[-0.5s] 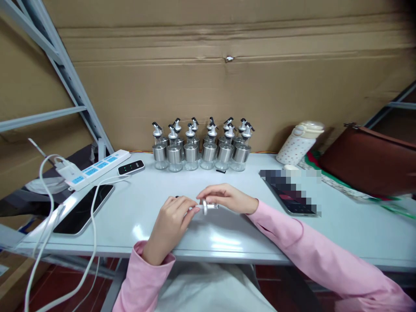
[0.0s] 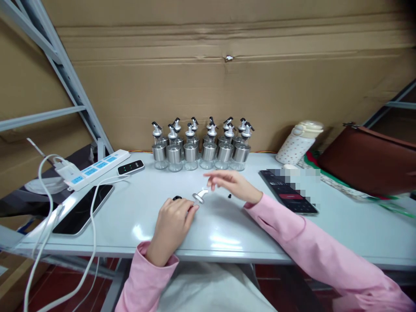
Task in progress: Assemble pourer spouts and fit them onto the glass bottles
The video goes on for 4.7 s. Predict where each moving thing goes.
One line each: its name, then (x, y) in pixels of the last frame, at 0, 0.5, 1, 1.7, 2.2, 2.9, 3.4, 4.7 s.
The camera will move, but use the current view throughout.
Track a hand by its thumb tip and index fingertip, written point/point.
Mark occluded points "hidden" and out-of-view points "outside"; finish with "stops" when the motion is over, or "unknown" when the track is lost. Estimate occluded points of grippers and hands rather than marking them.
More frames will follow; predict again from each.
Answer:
silver pourer spout body: (200, 196) (193, 191) (202, 196) (198, 193) (196, 193) (198, 196) (196, 194) (203, 195)
small black nozzle cap: (229, 196) (226, 192) (215, 191) (209, 184) (206, 185) (209, 187) (208, 184) hidden
left hand: (196, 206)/(194, 212) (190, 202)/(191, 203) (198, 206)/(198, 209) (194, 204)/(196, 205) (194, 203)/(195, 206) (197, 205)/(197, 210) (195, 204)/(196, 209) (180, 203)/(180, 197)
right hand: (213, 179)/(206, 178) (226, 197)/(227, 193) (213, 198)/(217, 192) (212, 184)/(211, 194) (208, 184)/(203, 192) (210, 186)/(199, 190) (211, 186)/(207, 182) (207, 188)/(204, 190)

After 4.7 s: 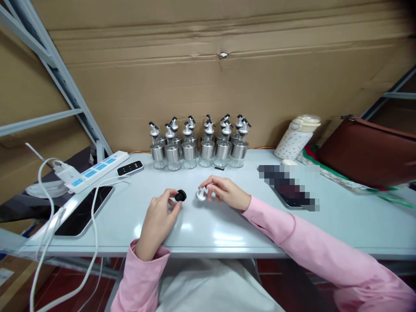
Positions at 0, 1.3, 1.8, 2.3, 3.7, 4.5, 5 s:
silver pourer spout body: (202, 193) (202, 203) (207, 219) (206, 224) (191, 203) stops
black ribbed stopper: (181, 196) (196, 210) (202, 232) (203, 237) hidden hidden hidden
black spout lever: (219, 168) (219, 168) (219, 168) (219, 168) (205, 197) (199, 200) (200, 200)
left hand: (179, 202)/(179, 196) (200, 218)/(191, 205) (212, 244)/(215, 228) (214, 252)/(211, 233) (198, 211)/(191, 202) (196, 204)/(198, 200) (198, 208)/(200, 195)
right hand: (205, 186)/(203, 188) (211, 196)/(209, 197) (213, 206)/(209, 208) (213, 212)/(208, 214) (211, 195)/(206, 196) (201, 207)/(201, 199) (203, 196)/(200, 196)

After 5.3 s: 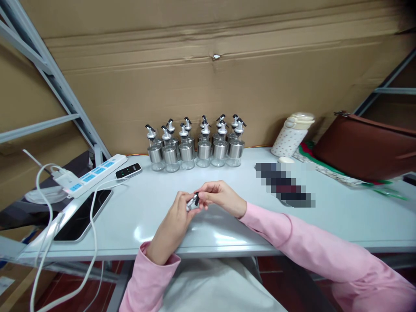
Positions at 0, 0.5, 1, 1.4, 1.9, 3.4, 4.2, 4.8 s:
silver pourer spout body: (191, 205) (192, 204) (190, 206) (198, 211) (193, 210) (192, 209) (192, 213) (194, 215)
left hand: (194, 208)/(196, 196) (196, 207)/(197, 196) (194, 205)/(194, 205) (196, 201)/(203, 207) (192, 196)/(199, 206) (187, 194)/(196, 207) (188, 195)/(202, 214) (190, 196)/(204, 215)
right hand: (198, 196)/(196, 197) (198, 193)/(198, 198) (196, 198)/(200, 199) (202, 195)/(208, 197) (198, 199)/(206, 203) (203, 200)/(203, 201) (200, 205)/(187, 202) (202, 205)/(190, 204)

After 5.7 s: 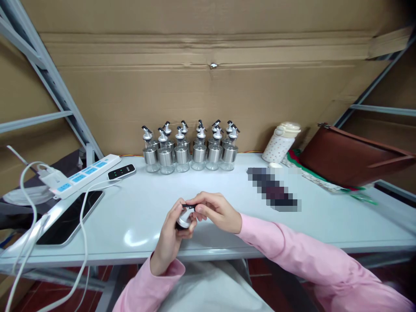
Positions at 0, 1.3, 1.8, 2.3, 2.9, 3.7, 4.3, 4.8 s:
silver pourer spout body: (185, 218) (187, 217) (185, 217) (183, 220) (182, 223) (186, 229) (154, 158) (144, 127)
black spout lever: (189, 206) (190, 205) (188, 207) (186, 208) (188, 215) (195, 222) (152, 150) (141, 117)
left hand: (183, 201)/(189, 213) (183, 199)/(191, 206) (182, 199)/(191, 214) (179, 198)/(188, 219) (179, 199)/(190, 219) (183, 204)/(191, 220) (154, 156)/(151, 156) (146, 122)/(146, 121)
right hand: (195, 207)/(185, 205) (196, 205)/(184, 203) (195, 209)/(185, 204) (195, 215)/(183, 206) (198, 228)/(182, 217) (198, 240)/(186, 222) (202, 180)/(193, 168) (209, 115)/(206, 108)

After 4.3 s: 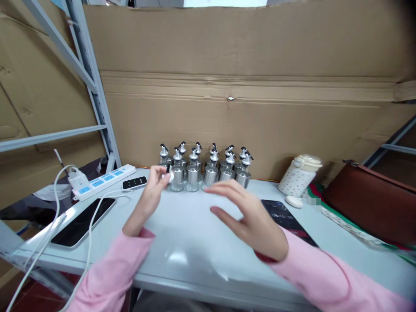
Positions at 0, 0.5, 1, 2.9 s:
silver pourer spout body: (169, 176) (163, 144) (167, 144) (169, 147)
black spout lever: (168, 168) (161, 135) (166, 137) (168, 141)
left hand: (170, 173)/(166, 173) (165, 139)/(165, 139) (168, 141)/(169, 141) (161, 159)/(154, 152)
right hand: (213, 206)/(205, 193) (225, 144)/(222, 137) (246, 139)/(240, 133) (264, 220)/(270, 181)

